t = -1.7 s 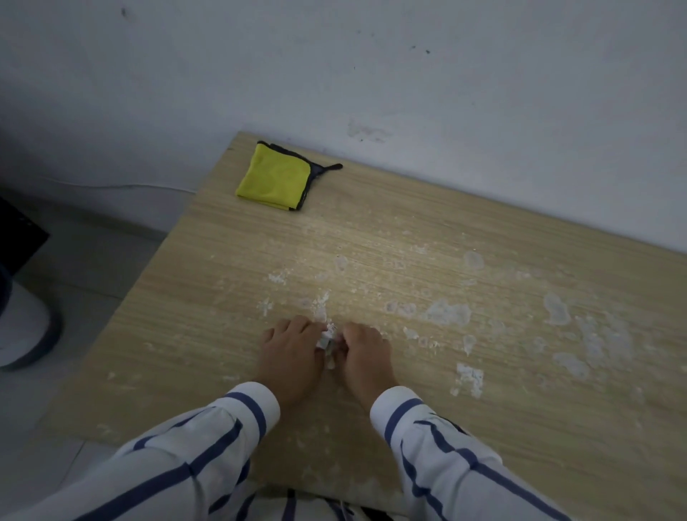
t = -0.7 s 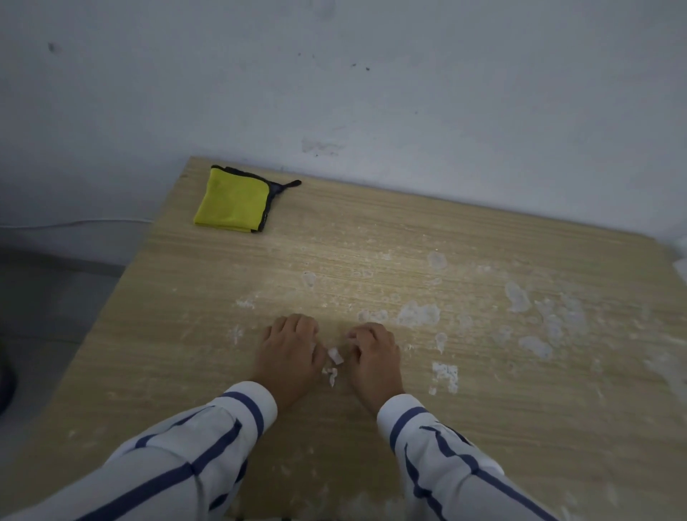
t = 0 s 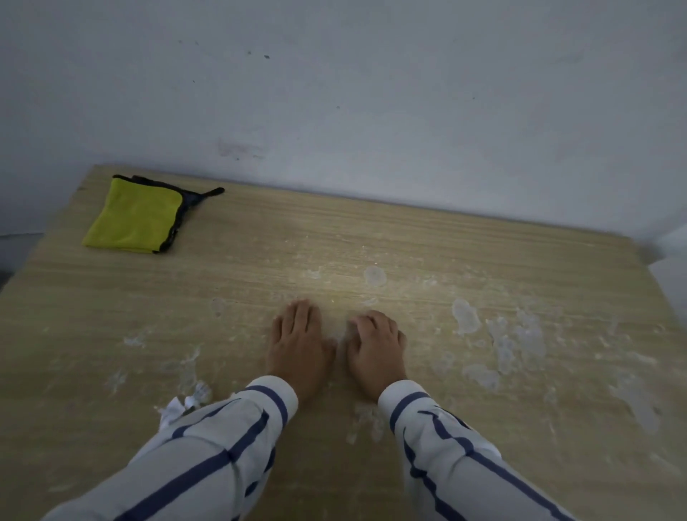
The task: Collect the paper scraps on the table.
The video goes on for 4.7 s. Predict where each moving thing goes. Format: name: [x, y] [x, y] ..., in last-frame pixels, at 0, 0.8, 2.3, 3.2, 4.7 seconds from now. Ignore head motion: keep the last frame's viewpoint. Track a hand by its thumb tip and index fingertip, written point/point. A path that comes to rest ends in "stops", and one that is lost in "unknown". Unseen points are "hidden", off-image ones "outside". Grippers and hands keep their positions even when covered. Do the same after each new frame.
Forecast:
left hand: [333, 333]/[313, 298] [332, 332]/[311, 310] [295, 315]/[293, 319] [169, 430]/[191, 371] [186, 415]/[192, 373]
right hand: [352, 334]/[352, 319] [344, 297]/[346, 305] [303, 317]/[303, 304] [198, 392]/[189, 396] [239, 371]/[229, 371]

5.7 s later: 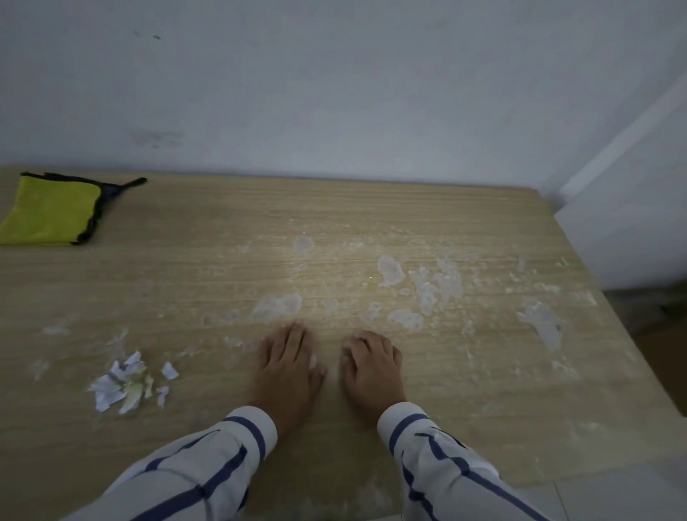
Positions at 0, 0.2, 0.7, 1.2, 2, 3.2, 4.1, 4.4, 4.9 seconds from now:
left hand: [321, 370]/[302, 347] [346, 346]/[327, 311] [366, 309]/[344, 282] [367, 308]/[346, 281] [336, 297]/[339, 298] [114, 383]/[125, 377] [120, 395]/[126, 370] [126, 381]/[133, 383] [110, 384]/[117, 384]
right hand: [345, 358]/[344, 356] [368, 337]/[366, 336] [382, 284]/[383, 272] [376, 283]/[375, 280] [345, 300]/[342, 307] [124, 384]/[123, 385] [141, 398]/[165, 342] [134, 383]/[135, 373] [132, 378]/[135, 373]

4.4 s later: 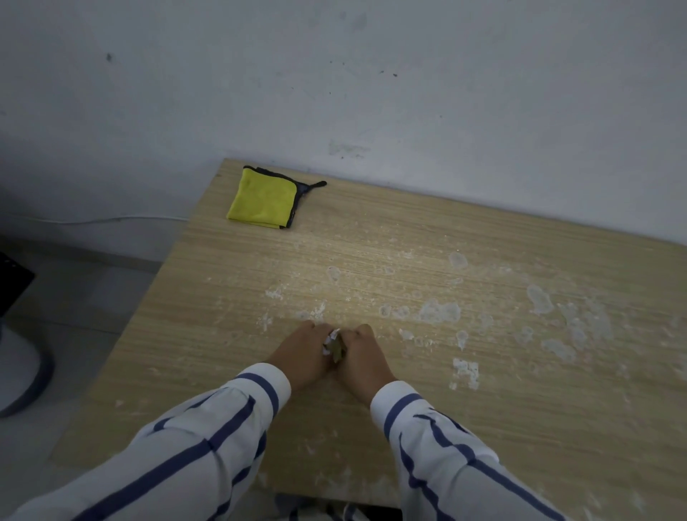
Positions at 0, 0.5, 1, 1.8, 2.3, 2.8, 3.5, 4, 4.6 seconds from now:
bunch of paper scraps: [333, 345] [328, 342] [324, 339] [322, 336] [357, 323] [348, 334] [341, 330] [336, 327] [349, 330]
left hand: [331, 348]/[334, 351] [322, 347]/[325, 348] [327, 342]/[324, 345] [321, 332]/[320, 330] [315, 337]/[323, 326] [340, 337]/[347, 339] [339, 317]/[346, 329] [342, 329]/[338, 326] [352, 328]/[356, 326]
right hand: [335, 350]/[331, 343] [334, 346]/[332, 343] [330, 343]/[326, 320] [326, 338]/[316, 329] [354, 325]/[347, 339] [338, 334]/[337, 328] [335, 332]/[328, 340] [342, 341]/[327, 321] [358, 335]/[343, 308]

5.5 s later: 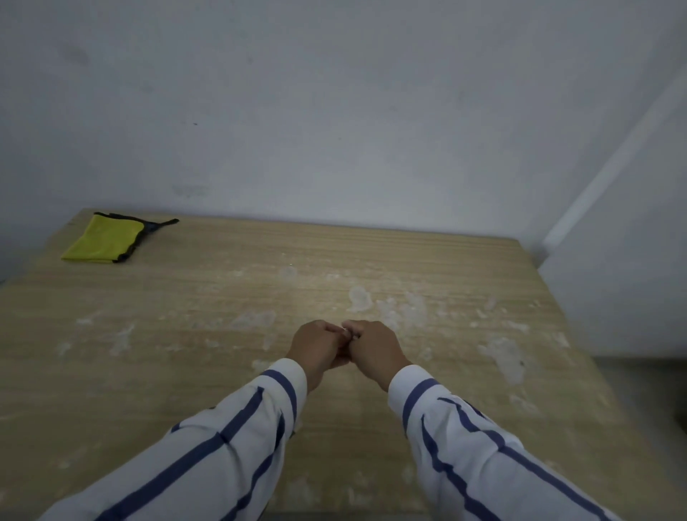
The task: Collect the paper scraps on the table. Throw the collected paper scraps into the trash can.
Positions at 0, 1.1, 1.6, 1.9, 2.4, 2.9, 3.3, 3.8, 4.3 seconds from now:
bunch of paper scraps: [348, 336] [509, 371] [607, 428] [633, 436] [606, 461] [561, 483] [549, 495] stops
left hand: [350, 335]/[349, 336] [533, 372]/[533, 372] [650, 434]/[651, 435] [668, 441]/[668, 433] [647, 436]/[623, 396] [648, 426]/[622, 387] [649, 427]/[623, 387] [649, 427]/[622, 388] [651, 429]/[619, 394]
right hand: [357, 345]/[342, 339] [540, 376]/[523, 367] [658, 442]/[635, 430] [680, 449]/[668, 440] [646, 466]/[629, 456] [591, 470]/[587, 472] [587, 470]/[583, 476] [593, 471]/[587, 474] [637, 440]/[624, 448]

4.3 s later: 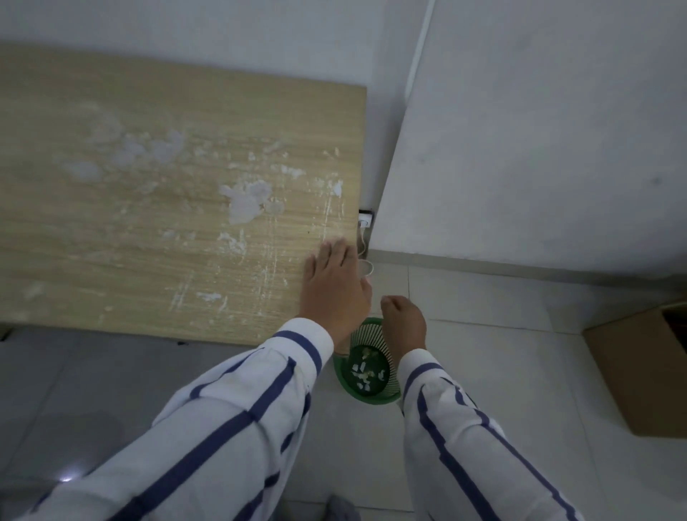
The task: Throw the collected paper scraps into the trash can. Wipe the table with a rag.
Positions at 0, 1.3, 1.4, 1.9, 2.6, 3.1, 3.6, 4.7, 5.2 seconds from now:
left hand: [366, 273]/[351, 238] outside outside outside outside outside outside outside outside
right hand: [390, 299]/[380, 309] outside outside outside outside outside outside outside outside

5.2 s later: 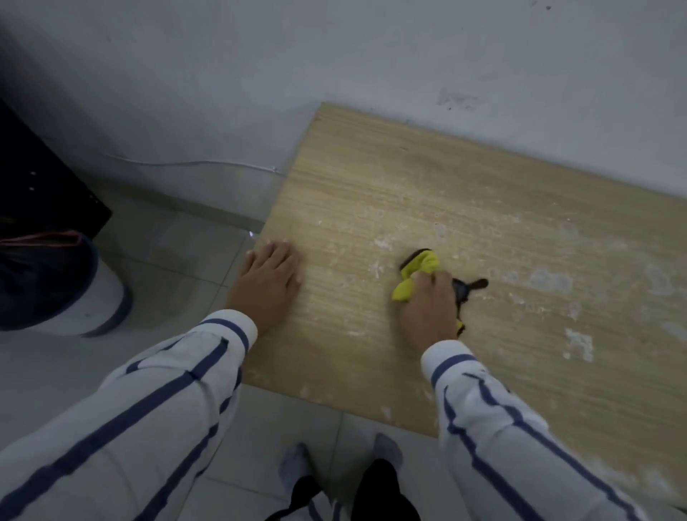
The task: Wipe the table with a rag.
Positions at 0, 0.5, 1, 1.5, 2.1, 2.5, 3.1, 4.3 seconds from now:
yellow rag with black trim: [427, 284] [395, 278] [358, 287] [401, 280] [384, 243] [333, 230] [347, 284] [526, 271]
left hand: [298, 271]/[297, 249] [267, 286]/[272, 259] [269, 288]/[273, 263] [274, 285]/[278, 261] [273, 262]/[277, 234] [266, 255]/[275, 225] [282, 274]/[286, 246] [418, 259]/[406, 233]
right hand: [415, 290]/[420, 283] [397, 287]/[402, 269] [357, 302]/[360, 280] [395, 297]/[403, 278] [372, 249]/[374, 244] [338, 244]/[327, 222] [358, 300]/[343, 279] [531, 286]/[523, 263]

